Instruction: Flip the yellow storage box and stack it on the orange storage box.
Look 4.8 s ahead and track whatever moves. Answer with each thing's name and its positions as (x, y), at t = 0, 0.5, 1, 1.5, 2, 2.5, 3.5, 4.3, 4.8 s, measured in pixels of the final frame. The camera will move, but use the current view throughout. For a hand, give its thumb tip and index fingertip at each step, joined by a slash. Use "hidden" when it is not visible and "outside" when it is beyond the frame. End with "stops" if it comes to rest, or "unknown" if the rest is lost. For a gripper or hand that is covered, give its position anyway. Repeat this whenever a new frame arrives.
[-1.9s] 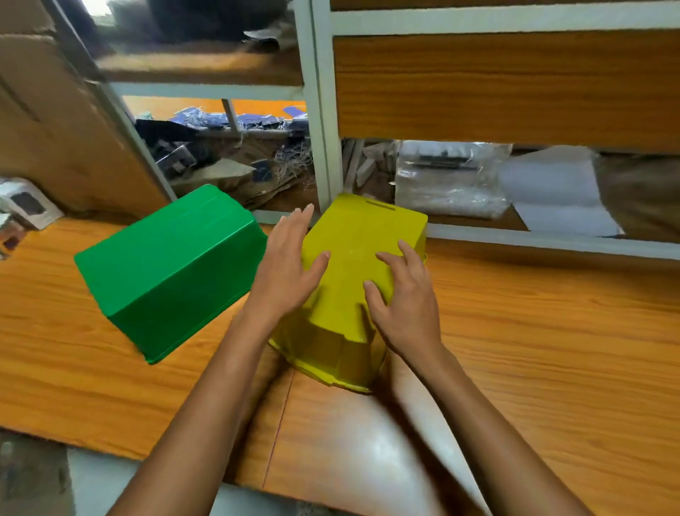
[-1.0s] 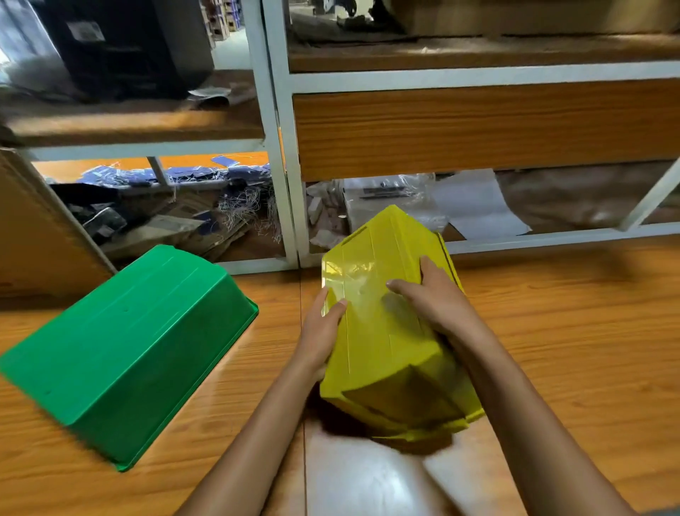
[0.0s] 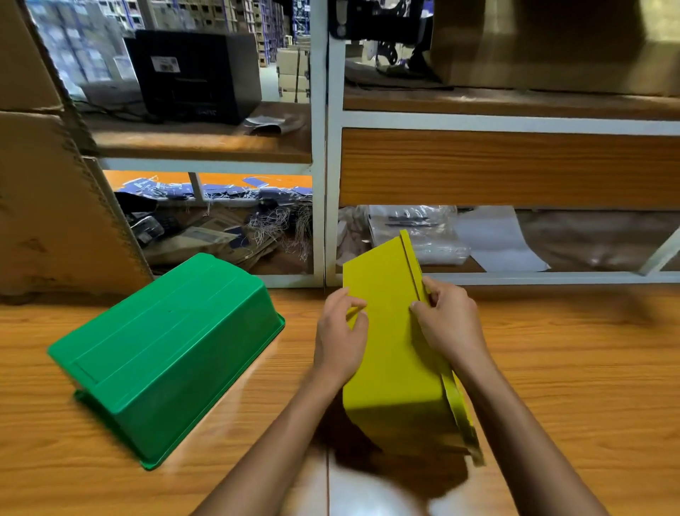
yellow plastic storage box: (398, 346) (367, 359) (356, 362) (356, 360) (357, 366) (546, 389) outside outside outside
left hand: (361, 310)/(367, 302) (325, 321)/(315, 294) (296, 343)/(286, 311) (294, 342)/(290, 328) (301, 346)/(303, 336) (484, 401)/(484, 350) outside outside outside
right hand: (413, 301)/(407, 286) (372, 319)/(369, 310) (415, 358)/(415, 314) (414, 357)/(410, 352) (419, 356)/(427, 368) (610, 421)/(620, 389) outside outside outside

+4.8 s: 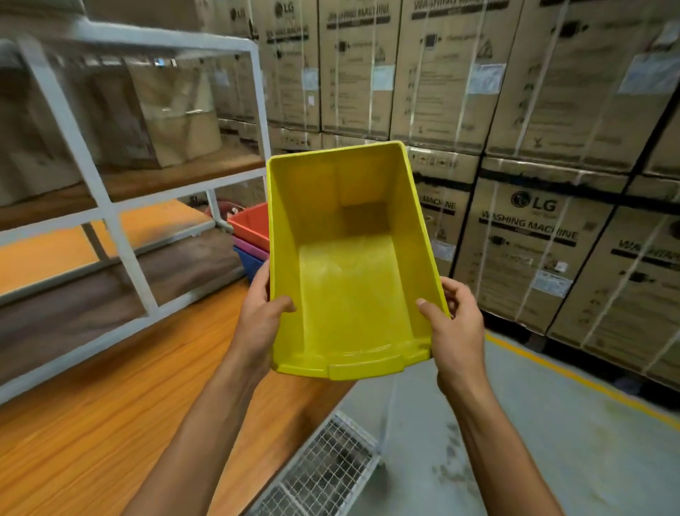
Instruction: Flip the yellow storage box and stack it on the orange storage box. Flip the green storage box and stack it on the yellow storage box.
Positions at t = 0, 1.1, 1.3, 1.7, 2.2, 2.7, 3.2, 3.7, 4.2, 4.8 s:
yellow plastic storage box: (351, 262) (306, 186) (310, 199) (310, 202) (312, 197) (312, 197) hidden hidden hidden hidden
left hand: (295, 309)/(289, 254) (276, 200)/(270, 184) (276, 209)/(270, 201) (286, 221)/(272, 207) (293, 202)/(275, 191) (287, 288)/(250, 286) outside unknown
right hand: (419, 299)/(430, 278) (339, 177)/(339, 174) (341, 184)/(344, 184) (338, 195)/(332, 192) (335, 194)/(330, 183) (313, 277)/(297, 272) (231, 469)/(196, 466) outside unknown

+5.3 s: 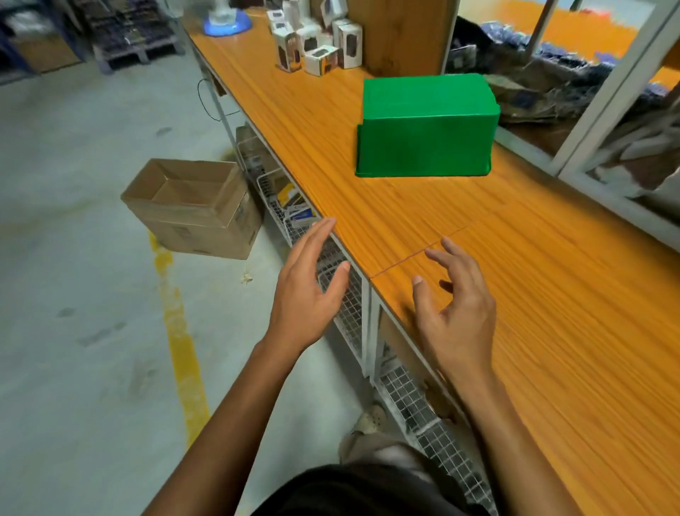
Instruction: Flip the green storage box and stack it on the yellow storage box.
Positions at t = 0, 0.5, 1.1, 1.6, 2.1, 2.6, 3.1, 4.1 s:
green plastic storage box: (427, 126) (427, 126) (427, 126) (422, 145) (448, 162) (444, 161) (450, 168) (458, 194)
left hand: (343, 262)/(333, 220) (365, 130)/(364, 103) (407, 62)/(418, 44) (424, 81)/(427, 81) (415, 124)/(423, 139) (434, 89)/(445, 81) (418, 80)/(426, 96) (417, 127)/(454, 110)
right hand: (421, 279)/(425, 254) (421, 149)/(431, 136) (399, 98)/(436, 98) (419, 91)/(449, 123) (430, 65)/(448, 62) (449, 89)/(468, 86) (404, 101)/(407, 107) (455, 190)/(481, 194)

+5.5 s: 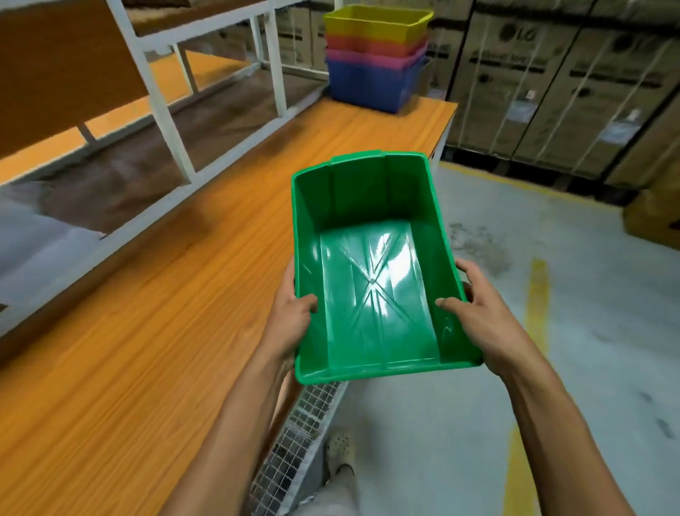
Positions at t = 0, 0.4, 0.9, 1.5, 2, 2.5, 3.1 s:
green plastic storage box: (377, 268) (439, 174) (507, 104) outside outside outside (412, 0)
left hand: (316, 311)/(309, 252) (389, 200)/(398, 165) (477, 124)/(475, 97) (462, 4)/outside outside outside (406, 5)/outside
right hand: (438, 304)/(439, 260) (483, 215)/(488, 181) (544, 135)/(547, 124) (523, 5)/outside outside outside outside

